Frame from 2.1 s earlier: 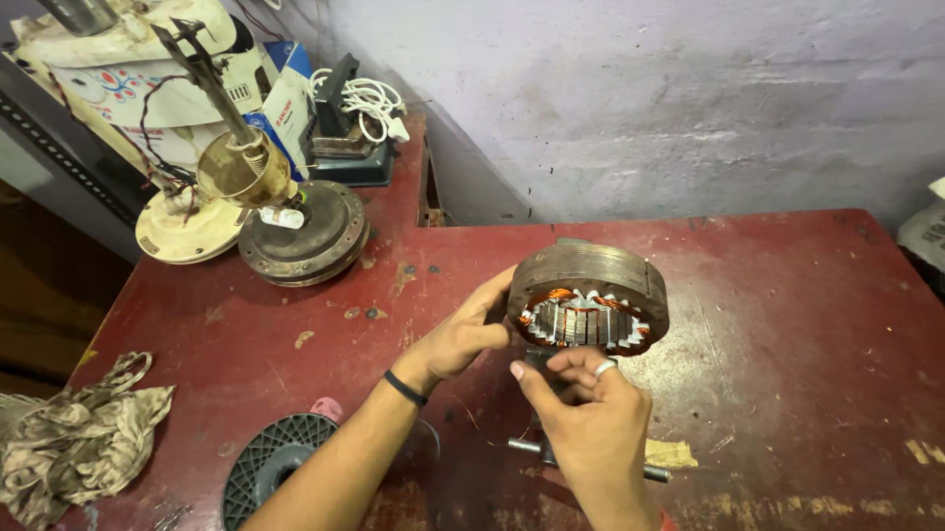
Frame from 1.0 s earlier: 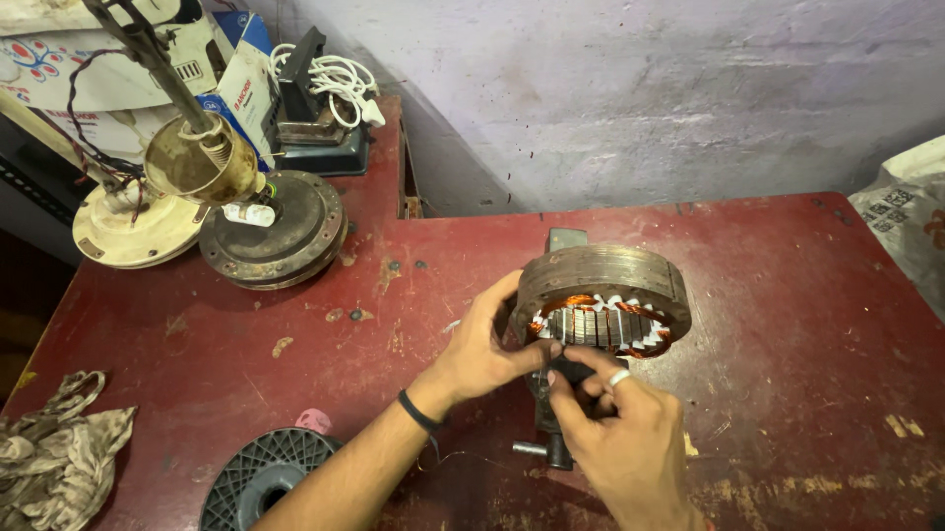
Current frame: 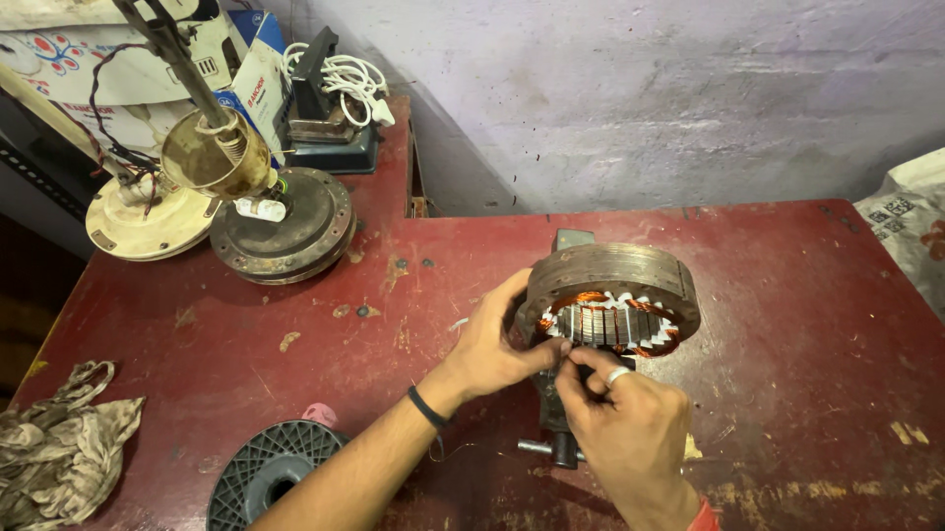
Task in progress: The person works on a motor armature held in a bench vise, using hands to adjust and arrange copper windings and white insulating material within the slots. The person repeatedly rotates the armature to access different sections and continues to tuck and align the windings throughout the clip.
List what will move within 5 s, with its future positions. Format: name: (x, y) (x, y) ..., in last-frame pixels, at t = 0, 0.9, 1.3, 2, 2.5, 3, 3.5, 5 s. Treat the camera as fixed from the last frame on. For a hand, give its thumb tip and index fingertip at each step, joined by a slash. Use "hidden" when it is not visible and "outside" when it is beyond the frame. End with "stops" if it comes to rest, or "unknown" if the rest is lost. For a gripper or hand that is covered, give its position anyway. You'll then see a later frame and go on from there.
thin copper wire strand: (569, 354) hidden hidden hidden hidden hidden (681, 344) (638, 348)
right hand: (565, 366)/(578, 352) (601, 361)/(651, 265) (580, 354)/(592, 314) (581, 363)/(589, 315) (592, 360)/(596, 319) (581, 351)/(590, 312) (581, 357)/(598, 307) (510, 514)/(505, 487)

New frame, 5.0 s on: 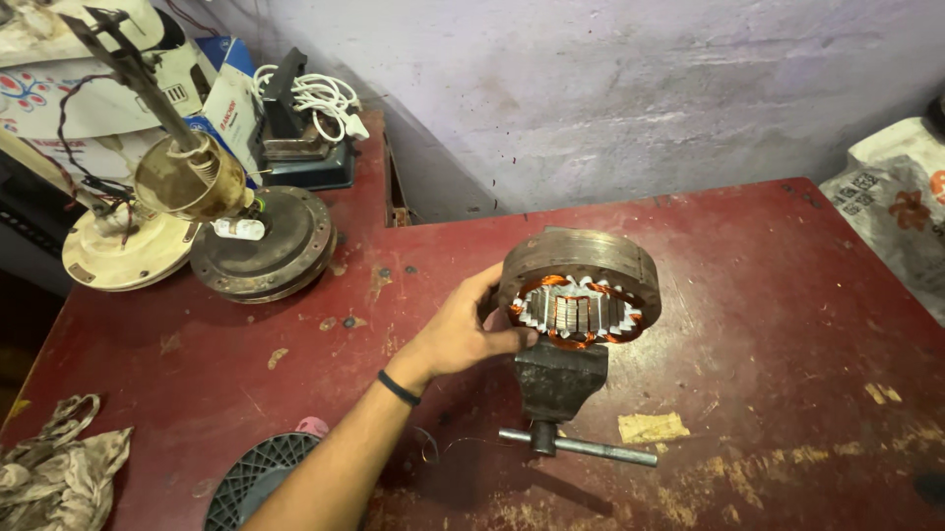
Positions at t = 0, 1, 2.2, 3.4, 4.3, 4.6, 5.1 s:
thin copper wire strand: (608, 326) (493, 436) hidden hidden hidden (562, 305) (585, 342)
right hand: (499, 495)/(494, 471) (530, 436)/(525, 414) (723, 468)/(718, 451) (621, 363)/(626, 356) (579, 332)/(582, 320) (562, 315)/(570, 302) (590, 349)/(591, 341)

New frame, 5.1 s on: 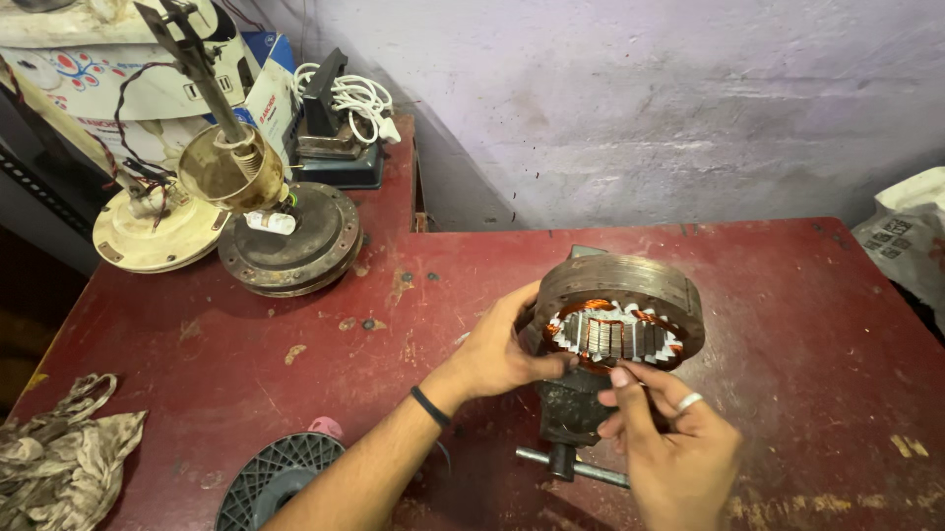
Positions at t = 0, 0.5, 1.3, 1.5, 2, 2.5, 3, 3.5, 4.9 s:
thin copper wire strand: (617, 367) (593, 318) (603, 365) (593, 344) (600, 351) (583, 349) (585, 347) (588, 350) (577, 334)
right hand: (622, 376)/(622, 367) (586, 328)/(586, 318) (601, 381)/(621, 325) (593, 359)/(608, 324) (609, 369)/(608, 342) (586, 355)/(591, 341) (592, 362)/(592, 316) (597, 378)/(608, 305) (576, 342)/(577, 333)

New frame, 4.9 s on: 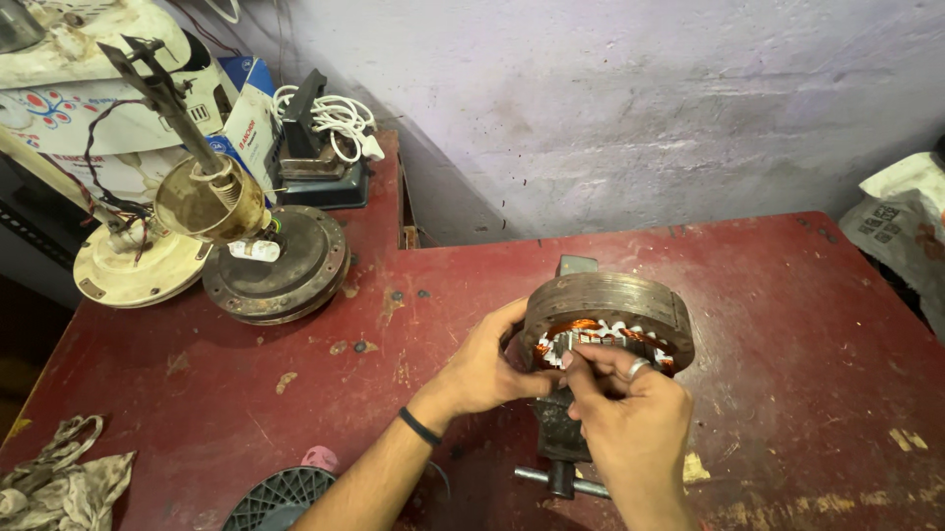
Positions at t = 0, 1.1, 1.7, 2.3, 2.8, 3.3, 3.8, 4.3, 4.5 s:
thin copper wire strand: (570, 351) (562, 373) (578, 379) hidden hidden hidden hidden hidden hidden
left hand: (557, 384)/(572, 307) (559, 386)/(567, 302) (556, 380)/(567, 297) (566, 379)/(569, 295) (578, 362)/(549, 268) (602, 422)/(589, 354) (603, 419)/(585, 361) (595, 415)/(576, 370) (591, 415)/(574, 378)
right hand: (569, 360)/(570, 350) (563, 385)/(565, 367) (594, 393)/(598, 368) (628, 396)/(638, 309) (653, 293)/(630, 288) (612, 302)/(604, 284) (602, 319)/(595, 284) (597, 307)/(588, 283) (599, 305)/(588, 282)

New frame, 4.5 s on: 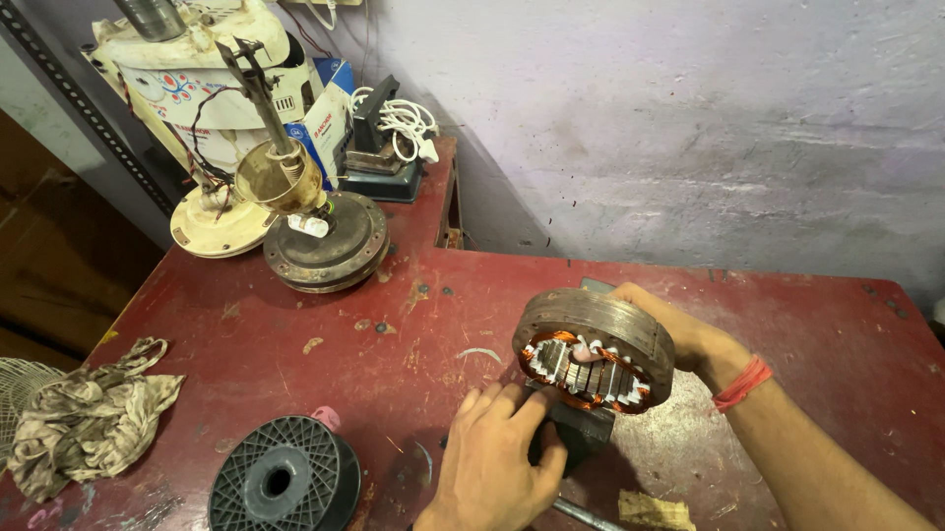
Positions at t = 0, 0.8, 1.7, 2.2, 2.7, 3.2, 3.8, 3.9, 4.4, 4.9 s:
thin copper wire strand: hidden (524, 386) (548, 387) (561, 384) (542, 385) (548, 385) (545, 392) (547, 392) (545, 396) (551, 398)
left hand: (553, 438)/(545, 399) (532, 390)/(506, 412) (554, 390)/(537, 397) (567, 390)/(528, 409) (549, 386)/(523, 403) (552, 391)/(523, 403) (547, 392)/(539, 399) (548, 392)/(540, 397) (550, 395)/(536, 402) (553, 400)/(537, 407)
right hand: (605, 339)/(601, 314) (591, 350)/(587, 326) (607, 316)/(590, 301) (608, 320)/(594, 308) (612, 328)/(600, 310) (616, 313)/(603, 305) (618, 314)/(603, 303) (611, 321)/(598, 315) (616, 321)/(606, 313) (612, 332)/(612, 321)

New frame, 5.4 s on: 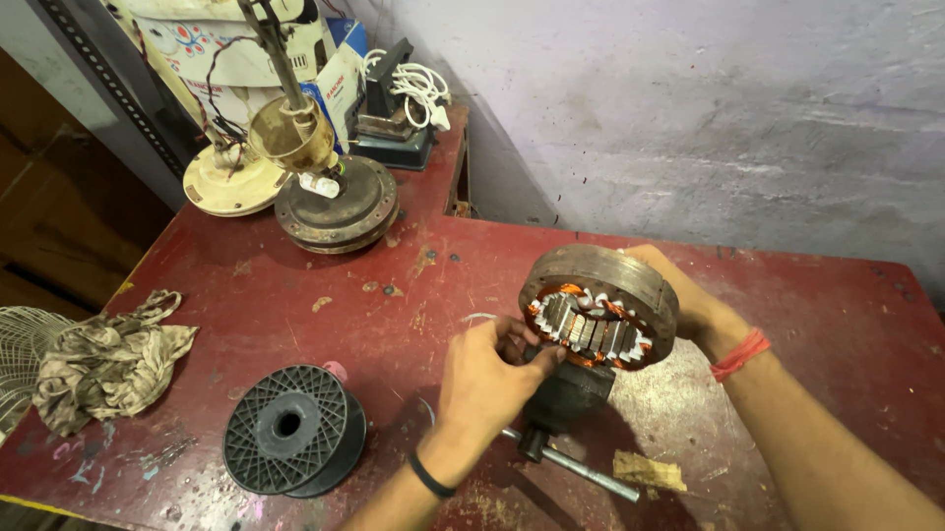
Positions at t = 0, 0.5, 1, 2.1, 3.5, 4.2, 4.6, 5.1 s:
thin copper wire strand: (552, 350) (622, 375) (701, 403) (561, 363) (619, 390) (554, 352) (554, 356) (559, 349)
left hand: (557, 352)/(530, 350) (547, 321)/(531, 210) (518, 216)/(566, 269) (548, 358)/(579, 287) (545, 337)/(565, 275) (533, 348)/(566, 283) (538, 354)/(571, 288) (535, 356)/(569, 288)
right hand: (606, 284)/(594, 277) (596, 289)/(577, 263) (702, 408)/(702, 412) (525, 384)/(564, 339) (616, 398)/(631, 385) (551, 374)/(566, 343) (554, 371)/(569, 345) (547, 373)/(584, 319)

